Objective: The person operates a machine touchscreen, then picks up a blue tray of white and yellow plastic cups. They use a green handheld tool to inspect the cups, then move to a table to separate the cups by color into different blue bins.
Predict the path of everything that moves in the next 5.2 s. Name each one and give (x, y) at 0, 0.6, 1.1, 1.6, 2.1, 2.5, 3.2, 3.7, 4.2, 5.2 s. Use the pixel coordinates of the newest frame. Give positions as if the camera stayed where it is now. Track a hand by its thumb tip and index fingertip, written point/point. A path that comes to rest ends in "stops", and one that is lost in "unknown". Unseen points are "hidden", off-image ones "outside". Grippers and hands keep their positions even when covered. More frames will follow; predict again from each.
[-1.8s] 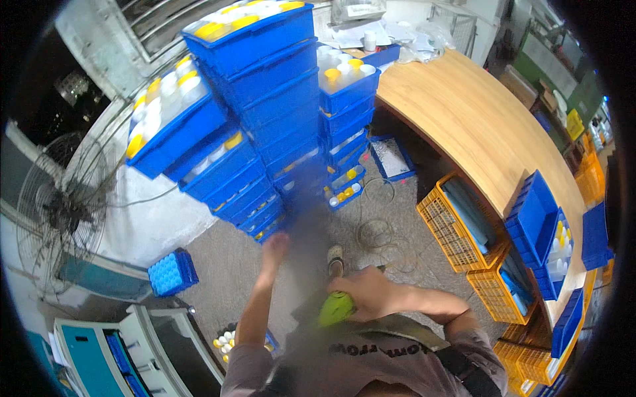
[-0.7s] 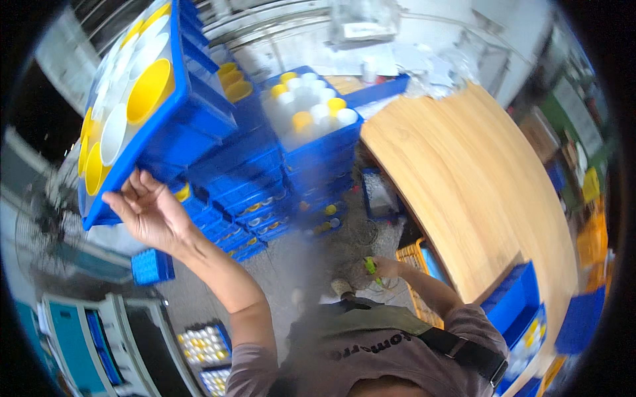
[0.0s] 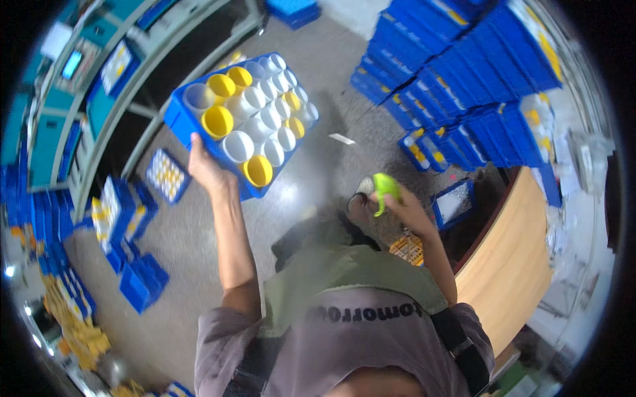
green air blow gun: (385, 188) (341, 199) (391, 158) (367, 201) (336, 203) (374, 168) (383, 155) (308, 197) (262, 197) (195, 88)
blue tray of white and yellow cups: (245, 121) (246, 176) (270, 173) (281, 186) (282, 192) (288, 190) (290, 206) (273, 222) (212, 197) (122, 178)
left hand: (190, 137)/(201, 125) (195, 212)/(205, 201) (200, 221)/(210, 205) (221, 213)/(230, 201) (239, 206)/(249, 203) (231, 216)/(240, 206) (231, 239)/(240, 229) (229, 242)/(239, 237) (175, 224)/(182, 216) (106, 228)/(109, 219)
right hand: (384, 199)/(382, 190) (345, 209)/(355, 194) (393, 169)/(403, 155) (371, 214)/(377, 193) (344, 218)/(354, 200) (378, 180)/(387, 166) (386, 167)/(393, 154) (315, 207)/(321, 187) (268, 207)/(273, 189) (194, 92)/(202, 84)

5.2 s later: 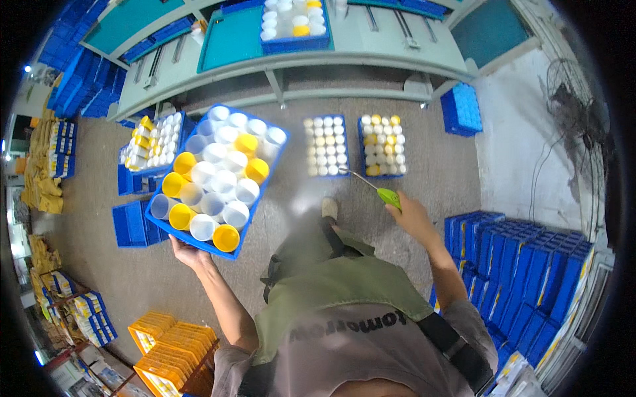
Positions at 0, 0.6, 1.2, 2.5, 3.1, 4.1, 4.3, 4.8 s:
green air blow gun: (389, 197) (384, 184) (372, 201) (411, 139) (371, 265) outside stops
blue tray of white and yellow cups: (219, 179) (218, 66) (228, 27) (228, 27) hidden hidden hidden hidden
left hand: (170, 233)/(176, 219) (189, 106)/(202, 97) (243, 32)/(238, 21) (300, 150)/(300, 146) (395, 192)/(395, 192) outside outside outside
right hand: (388, 208)/(395, 197) (366, 170)/(373, 173) (344, 162)/(352, 169) (412, 140)/(421, 143) (375, 282)/(379, 290) (305, 376)/(305, 371) (287, 396)/(286, 394) outside

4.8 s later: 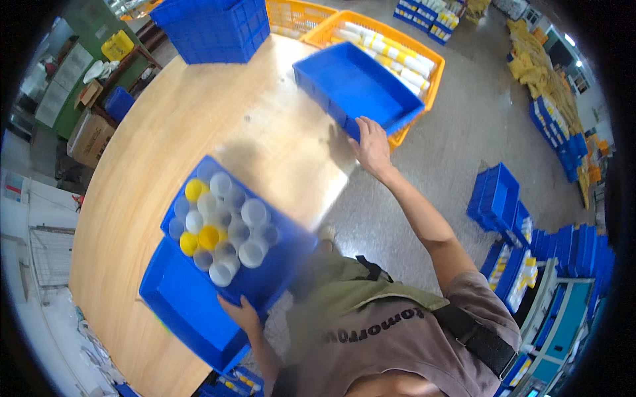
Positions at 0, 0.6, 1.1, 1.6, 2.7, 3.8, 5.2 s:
blue tray of white and yellow cups: (237, 236) (241, 204) (245, 213) (245, 216) (246, 203) (251, 192) (251, 192)
blue plastic bin: (358, 91) (301, 104) (282, 110) stops
blue plastic bin: (204, 10) (204, 10) (199, 3) outside (336, 59) stops
short stack of cups: hidden hidden (187, 3) outside (331, 83) (277, 261) (302, 244)
stack of white and yellow cups: hidden outside outside outside (339, 70) stops
left hand: (244, 297)/(218, 294) (274, 278)/(245, 280) (278, 285)/(251, 291) (274, 284)/(248, 290) (267, 270)/(241, 280) (274, 280)/(262, 268) (280, 273)/(270, 257)
right hand: (356, 142)/(360, 124) (295, 147)/(286, 136) outside/(222, 6) outside (337, 97)/(337, 87) (301, 227)/(269, 218) (313, 218)/(278, 206)

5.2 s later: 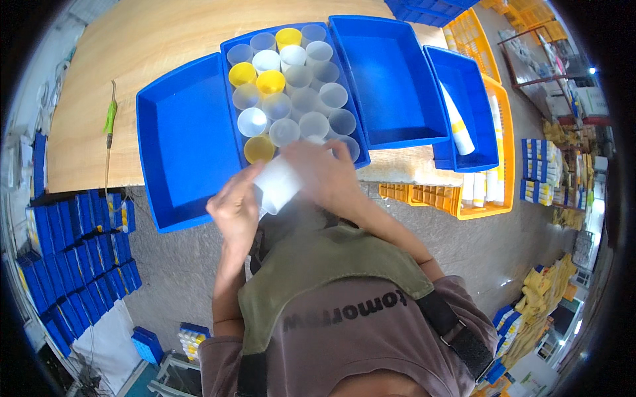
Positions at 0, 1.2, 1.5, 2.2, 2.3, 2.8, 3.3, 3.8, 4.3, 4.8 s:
blue tray of white and yellow cups: (293, 99) (288, 104) (279, 44) (270, 8) (269, 7) (202, 34) (143, 84) stops
blue plastic bin: (191, 142) (191, 142) (191, 142) (205, 158) (227, 163) (273, 161) (278, 111) stops
blue plastic bin: (388, 81) (383, 85) (380, 85) (386, 75) (386, 75) (386, 75) (394, 80) (375, 89) (358, 114) (382, 106)
stack of white and yellow cups: (456, 119) (456, 119) (456, 119) (456, 119) (456, 119) (456, 119) (456, 119) (445, 114) (423, 98) (356, 115)
left hand: (236, 182)/(245, 163) (291, 191)/(291, 196) (260, 106)/(259, 102) (230, 228)/(204, 224) (243, 238)/(216, 234) (277, 235)/(245, 224) (266, 173)/(230, 178) (332, 108)/(312, 86) (316, 143)/(299, 121) (339, 89)/(330, 91)
right hand: (308, 175)/(299, 136) (390, 162)/(394, 143) (387, 166)/(390, 150) (308, 35)/(296, 22) (302, 34)/(292, 27) (224, 60)/(226, 52) (343, 75)/(345, 55) (427, 119)/(433, 110) (414, 110)/(424, 99) (383, 117)/(371, 93)

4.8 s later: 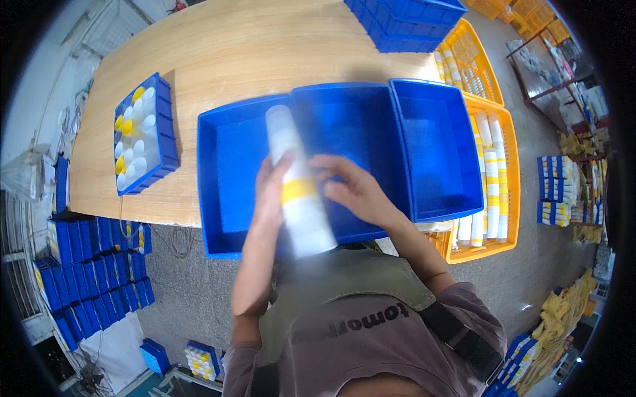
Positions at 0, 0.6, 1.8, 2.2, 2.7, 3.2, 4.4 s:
stack of white and yellow cups: (298, 183) (221, 204) (203, 195) (226, 199) (210, 195) (208, 203) hidden
yellow plastic cup: hidden hidden hidden (239, 172) (251, 137) stops
left hand: (288, 155)/(289, 151) (215, 172)/(244, 173) (196, 183)/(223, 187) (217, 186)/(243, 196) (198, 189)/(224, 198) (193, 203)/(223, 207) (284, 199)/(279, 192)
right hand: (329, 180)/(323, 153) (269, 130)/(242, 146) (224, 150)/(218, 161) (249, 157)/(237, 165) (221, 167)/(218, 170) (224, 178)/(222, 183) (463, 200)/(467, 195)

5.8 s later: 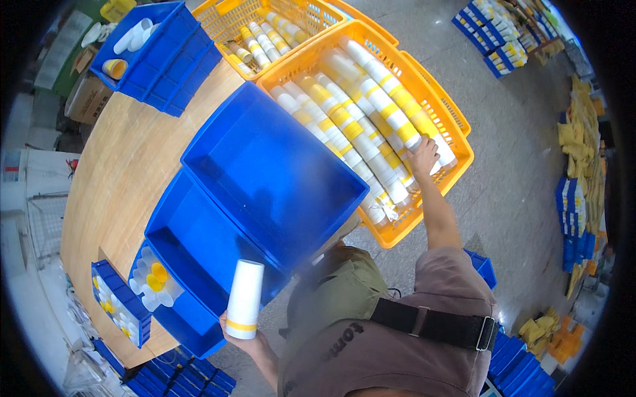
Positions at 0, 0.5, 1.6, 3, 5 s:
short stack of cups: (244, 299) (236, 307) (221, 318) (186, 336) hidden
long stack of white and yellow cups: (380, 99) (374, 99) (198, 185) (186, 253) outside
left hand: (235, 313)/(231, 307) (228, 328)/(227, 321) (233, 333)/(225, 327) (182, 344)/(175, 337) (184, 363)/(200, 356)
right hand: (408, 152)/(423, 138) (399, 148)/(415, 132) (257, 211)/(252, 202) (203, 288)/(204, 292) (186, 332)/(192, 336)

